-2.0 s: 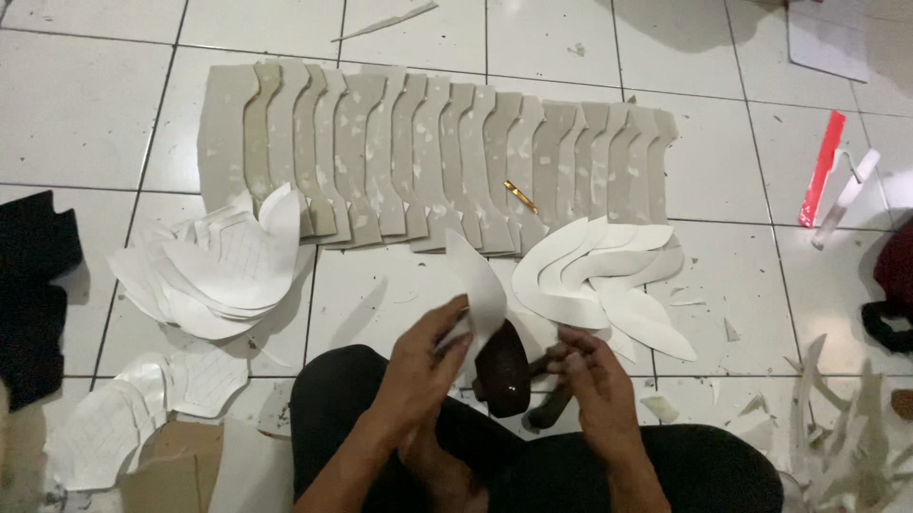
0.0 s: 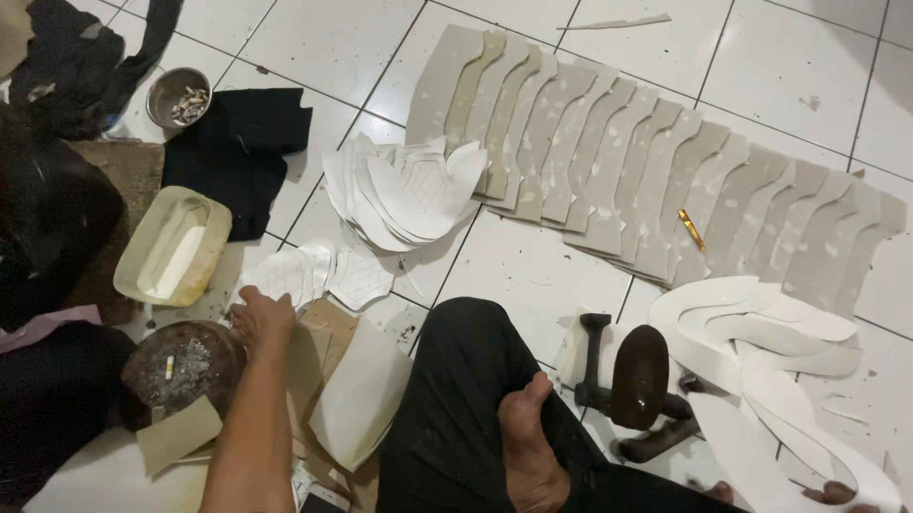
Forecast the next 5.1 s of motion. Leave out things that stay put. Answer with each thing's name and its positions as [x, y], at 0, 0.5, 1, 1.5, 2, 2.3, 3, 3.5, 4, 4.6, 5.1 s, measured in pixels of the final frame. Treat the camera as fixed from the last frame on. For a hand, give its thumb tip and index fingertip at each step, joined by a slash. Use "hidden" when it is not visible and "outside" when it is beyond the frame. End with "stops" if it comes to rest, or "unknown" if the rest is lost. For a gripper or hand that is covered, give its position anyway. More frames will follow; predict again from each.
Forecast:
white U-shaped leather strip: hidden hidden [802, 506] outside outside outside outside [798, 493] [644, 436] [636, 427] [637, 425]
white quilted leather panel: [274, 279] [280, 276] [296, 247] [626, 368] [667, 369] [664, 361] [669, 361] [688, 362] stops
left hand: [286, 294]/[253, 294] [264, 289]/[254, 288] [290, 269]/[252, 244] [625, 330]/[618, 324] [652, 363]/[629, 314] [635, 350]/[637, 323] [639, 366]/[623, 330] [730, 451]/[744, 461] [634, 422]/[636, 408] [624, 405]/[627, 387] [626, 390]/[634, 383]

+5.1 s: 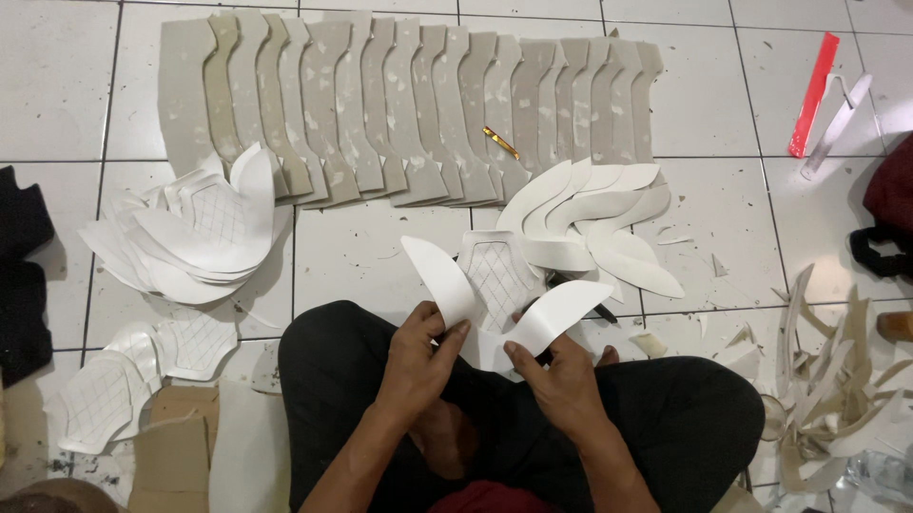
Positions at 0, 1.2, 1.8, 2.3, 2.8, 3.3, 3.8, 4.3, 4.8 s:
right hand: [511, 346]/[515, 320] [517, 329]/[516, 320] [517, 327]/[515, 320] [510, 335]/[512, 323] stops

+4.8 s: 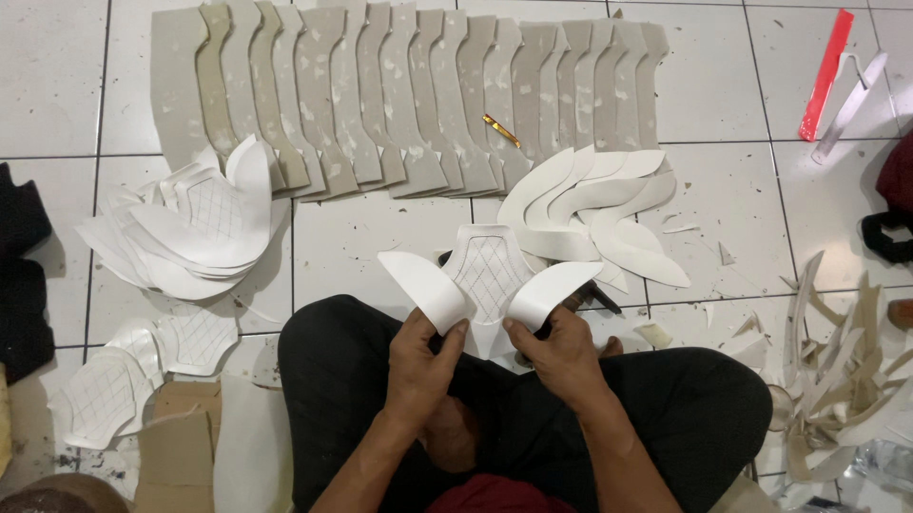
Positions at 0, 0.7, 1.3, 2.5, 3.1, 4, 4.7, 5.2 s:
white U-shaped leather strip: [486, 339] [502, 329] [508, 327] [514, 321] [515, 318] [499, 336] [488, 326] [519, 303]
left hand: [462, 325]/[457, 301] [498, 353]/[501, 325] [504, 354]/[504, 325] [497, 349]/[505, 316] [514, 349]/[507, 313] [455, 310]/[422, 278] [462, 305]/[445, 288] [460, 315]/[455, 304]
right hand: [509, 323]/[512, 322] [515, 313]/[525, 303] [531, 303]/[532, 299] [522, 294]/[529, 321] [522, 288]/[531, 277] [533, 262]/[534, 275] [491, 345]/[481, 315] [488, 347]/[479, 313]

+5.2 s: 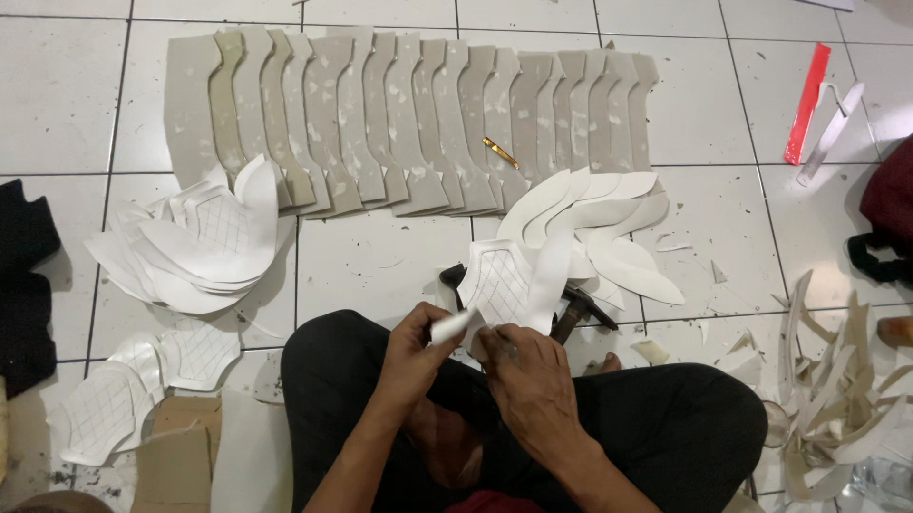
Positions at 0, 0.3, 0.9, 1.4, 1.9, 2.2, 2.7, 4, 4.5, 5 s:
white U-shaped leather strip: [521, 319] [478, 335] [472, 329] [472, 334] [474, 338] [494, 348] [485, 349] [471, 357] [479, 354] [464, 371]
white quilted leather panel: [498, 285] [499, 283] [500, 281] [497, 280] [499, 281] [498, 284] [485, 283] [472, 289] [476, 287] [457, 299]
cobbler's hammer: [566, 323] [566, 323] [566, 323] [566, 323] [566, 323] [566, 323] [566, 323] [598, 320] [566, 319] [530, 335]
left hand: [463, 331]/[458, 321] [459, 315]/[456, 315] [459, 309]/[449, 299] [457, 297]/[454, 287] [464, 285]/[453, 282] [461, 286]/[448, 282] [472, 322]/[455, 301] [449, 329]/[440, 303] [454, 327]/[445, 299] [440, 339]/[428, 313]
right hand: [491, 362]/[482, 329] [490, 364]/[483, 331] [467, 360]/[475, 309] [465, 359]/[474, 310] [465, 360]/[474, 310] [517, 337]/[523, 313] [532, 319]/[527, 321] [580, 332]/[589, 307] [550, 335]/[572, 293] [519, 346]/[524, 311]

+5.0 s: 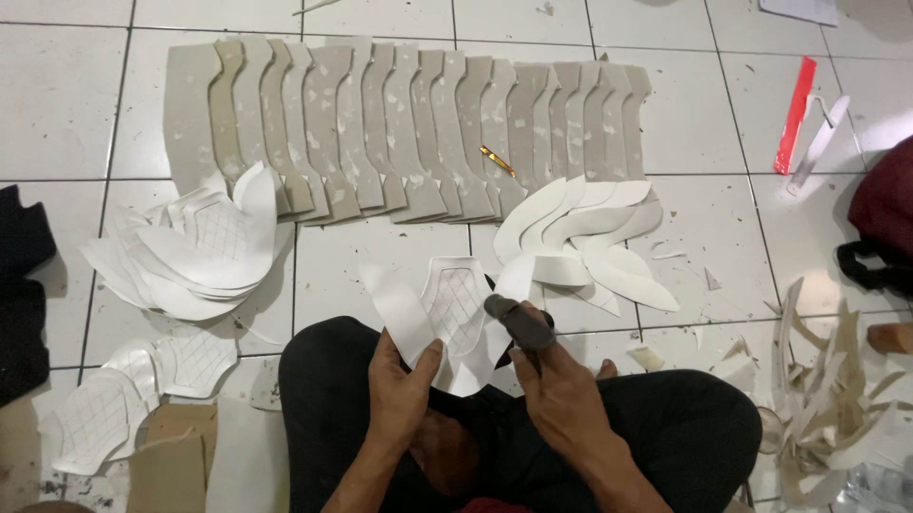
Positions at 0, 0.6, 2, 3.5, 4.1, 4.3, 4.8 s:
white U-shaped leather strip: [462, 375] [486, 347] [495, 386] [502, 419] [487, 413] [491, 413] [497, 419]
white quilted leather panel: [455, 304] [479, 281] [509, 321] [505, 352] stops
cobbler's hammer: [528, 339] [538, 359] [585, 323] hidden [595, 352] stops
left hand: [438, 343]/[426, 317] [460, 314]/[452, 312] [460, 333]/[450, 337] [453, 358]/[448, 338] [445, 345]/[440, 324] [446, 347]/[440, 323] [429, 345]/[437, 336]
right hand: [517, 350]/[521, 315] [525, 374]/[537, 326] [561, 332]/[565, 327] [559, 336]/[555, 314] [547, 347]/[548, 320] [551, 344]/[551, 317] [555, 342]/[550, 319]

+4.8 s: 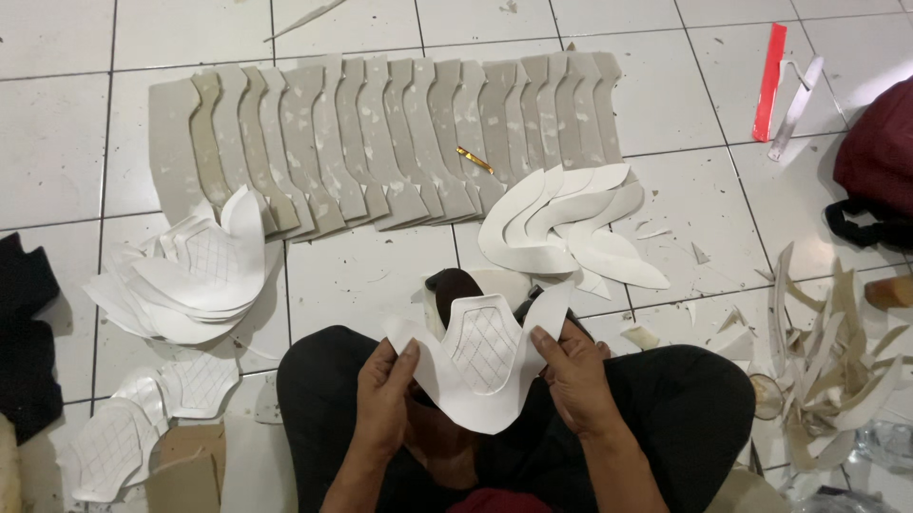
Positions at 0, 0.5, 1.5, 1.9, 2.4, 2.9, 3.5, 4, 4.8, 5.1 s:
white U-shaped leather strip: [486, 413] [489, 415] [497, 423] [497, 450] [470, 378] [513, 375] [486, 390] [472, 480] [517, 477] [518, 478]
white quilted leather panel: [484, 345] [482, 343] [480, 349] [471, 396] [391, 325] [430, 363] [439, 356] [301, 296] [487, 312] [477, 302]
left hand: [414, 347]/[421, 338] [415, 350]/[422, 334] [413, 346]/[369, 308] [482, 363]/[476, 369] [352, 301]/[353, 314] [410, 350]/[394, 341] [437, 348]/[434, 343] [298, 297]/[272, 286] [482, 283]/[485, 233] [460, 306]/[433, 266]
right hand: [537, 333]/[532, 311] [538, 327]/[532, 307] [530, 332]/[525, 312] [502, 361]/[494, 359] [509, 436]/[503, 442] [556, 359]/[539, 371] [509, 386]/[500, 394] [510, 449]/[499, 447] [529, 450]/[522, 396] [528, 453]/[518, 403]

